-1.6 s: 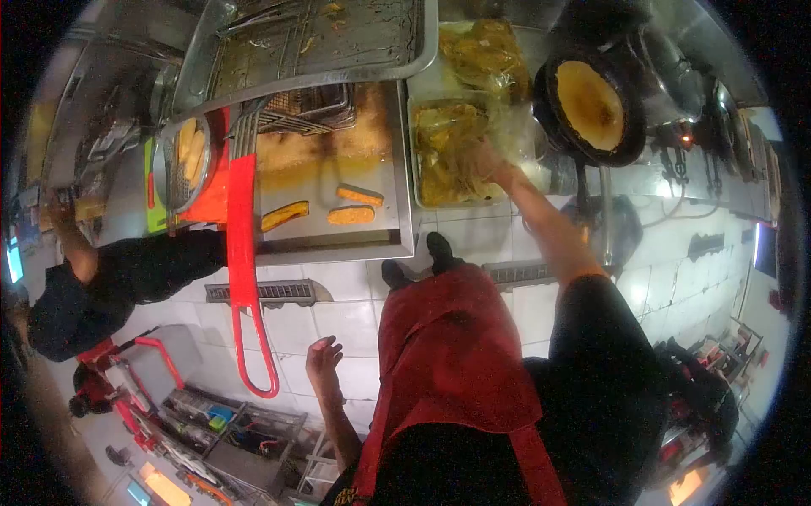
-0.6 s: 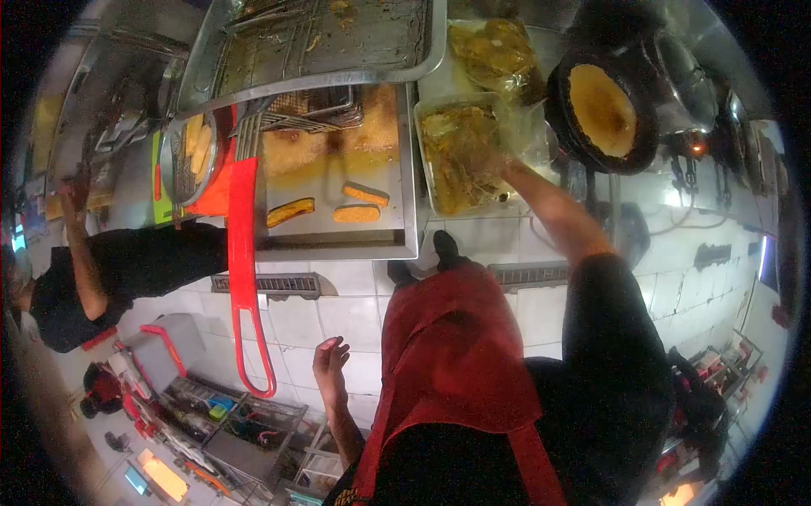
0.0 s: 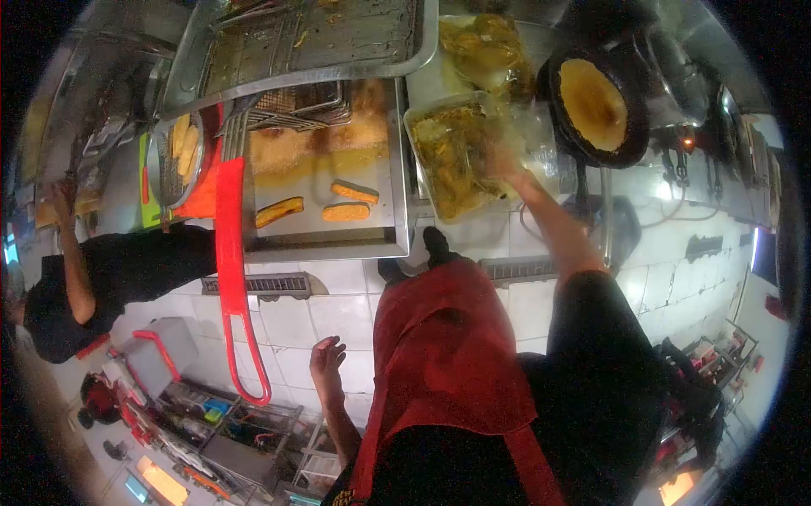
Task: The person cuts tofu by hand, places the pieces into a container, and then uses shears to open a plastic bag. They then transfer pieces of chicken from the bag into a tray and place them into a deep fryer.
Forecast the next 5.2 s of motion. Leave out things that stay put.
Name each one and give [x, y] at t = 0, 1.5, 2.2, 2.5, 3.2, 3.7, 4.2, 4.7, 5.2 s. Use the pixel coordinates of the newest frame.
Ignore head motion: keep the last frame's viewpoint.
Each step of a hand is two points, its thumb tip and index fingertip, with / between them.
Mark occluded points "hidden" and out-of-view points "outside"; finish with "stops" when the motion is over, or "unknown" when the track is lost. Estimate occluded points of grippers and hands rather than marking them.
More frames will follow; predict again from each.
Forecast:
yellow-stained clear plastic bag: [488, 149] [493, 173] [483, 182] [490, 173] [485, 173] [481, 177] [488, 178] [485, 184] [485, 184]
rectangular plastic tray: [456, 157] [465, 175] stops
yellow marinated chicken piece: hidden hidden hidden hidden hidden hidden [548, 205] [375, 196] [324, 184]
left hand: [333, 345]/[332, 338] [345, 338]/[346, 331] [346, 342]/[345, 333] [347, 340]/[348, 331] [346, 342]/[347, 336] [342, 346]/[342, 339] [346, 333]/[347, 325] [340, 336]/[339, 327] [334, 360]/[336, 351]
right hand: [472, 151]/[470, 127] [478, 157]/[469, 154] [475, 190]/[468, 175] [473, 198]/[467, 183] [442, 187]/[433, 173] [472, 199]/[464, 178] [542, 211]/[546, 196] [384, 194]/[389, 163] [349, 164]/[345, 150]

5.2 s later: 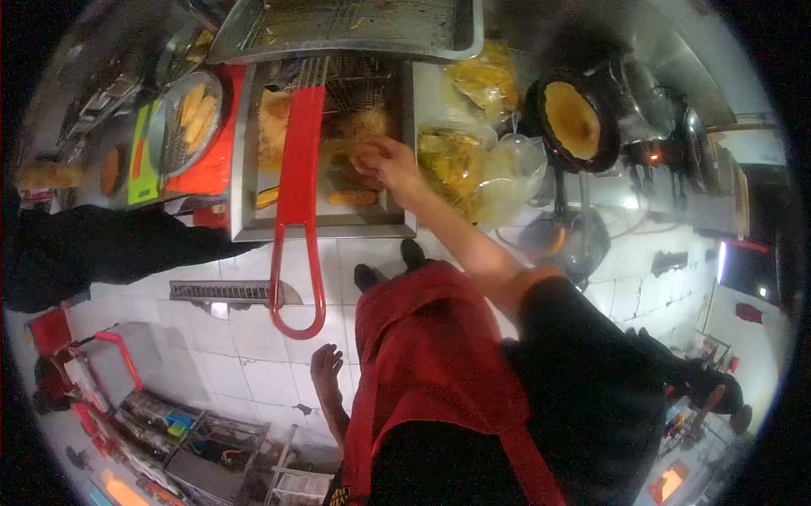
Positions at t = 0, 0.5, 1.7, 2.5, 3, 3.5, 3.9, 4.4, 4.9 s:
rectangular plastic tray: [454, 171] [454, 171] [454, 171] [454, 171] [470, 191] [470, 170] [473, 166] [469, 168] [482, 179]
left hand: [329, 351]/[329, 342] [338, 323]/[339, 318] [344, 342]/[344, 335] [346, 343]/[347, 337] [390, 308]/[387, 299] [439, 223]/[434, 219] [451, 164]/[433, 159] [452, 153]/[436, 150] [452, 160]/[446, 160]
right hand: [372, 143]/[369, 131] [517, 196]/[517, 192] [450, 171]/[452, 149] [489, 153]/[470, 145] [495, 169]/[475, 162] [462, 166]/[476, 137] [466, 178]/[479, 141] [526, 191]/[505, 180] [533, 163]/[504, 157]

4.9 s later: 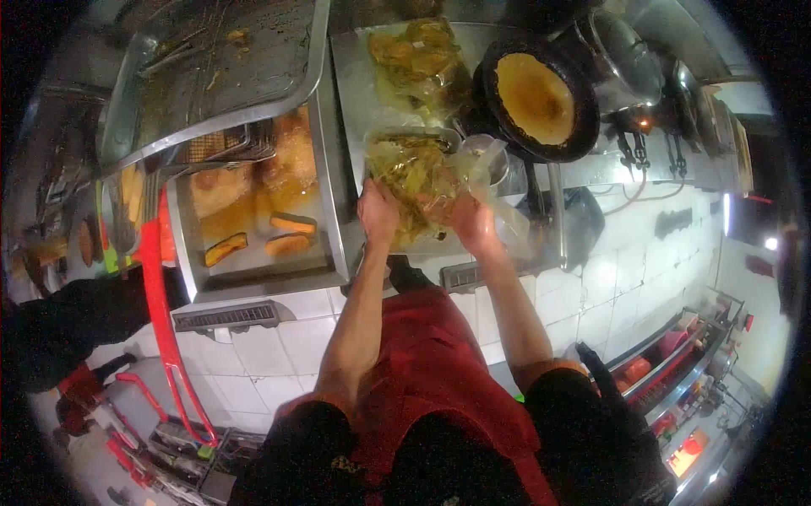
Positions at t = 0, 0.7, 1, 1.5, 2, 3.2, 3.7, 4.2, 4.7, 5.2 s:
yellow-stained clear plastic bag: [433, 187] [407, 210] [388, 220] [425, 176] [404, 83] [370, 83] stops
yellow marinated chicken piece: hidden hidden hidden hidden hidden [386, 176] [444, 168] [367, 234] [237, 180] hidden
left hand: [385, 182]/[380, 181] [377, 210]/[378, 216] [386, 195]/[386, 208] [403, 214]/[396, 225] [357, 259]/[354, 246] [322, 350]/[323, 342] [344, 328]/[346, 319] [357, 265]/[362, 257] [225, 188]/[231, 180] [312, 254]/[302, 233]
right hand: [477, 175]/[444, 169] [428, 245]/[450, 228] [413, 284]/[431, 258] [469, 250]/[440, 216] [414, 90]/[418, 81] [388, 185]/[393, 161] [452, 175]/[449, 152] [398, 227]/[383, 212] [426, 228]/[424, 228] [374, 195]/[383, 182]

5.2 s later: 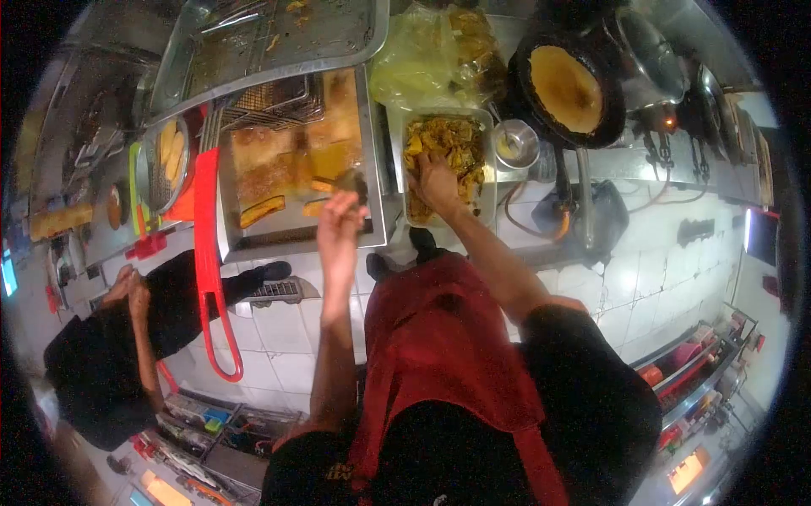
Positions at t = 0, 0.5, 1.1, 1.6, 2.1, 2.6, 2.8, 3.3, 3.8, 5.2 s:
yellow marinated chicken piece: hidden hidden [431, 195] [435, 189] [297, 189] hidden hidden hidden hidden hidden
yellow marinated chicken piece: hidden hidden hidden hidden hidden hidden hidden [444, 148] [471, 164] hidden
left hand: [353, 210]/[345, 191] [400, 212]/[400, 194] [437, 205]/[427, 191] [431, 197]/[425, 184] [285, 199]/[280, 189] [273, 189]/[276, 174] [338, 246]/[340, 229] [385, 244]/[390, 228] [457, 192]/[450, 176] [374, 216]/[369, 196]
right hand: [413, 167]/[422, 155] [459, 166]/[463, 154] [458, 193]/[454, 175] [457, 177]/[447, 154] [464, 204]/[464, 190] [428, 181]/[433, 163] [415, 152]/[421, 131] [460, 143]/[465, 126] [487, 164]/[480, 153] [419, 169]/[436, 150]

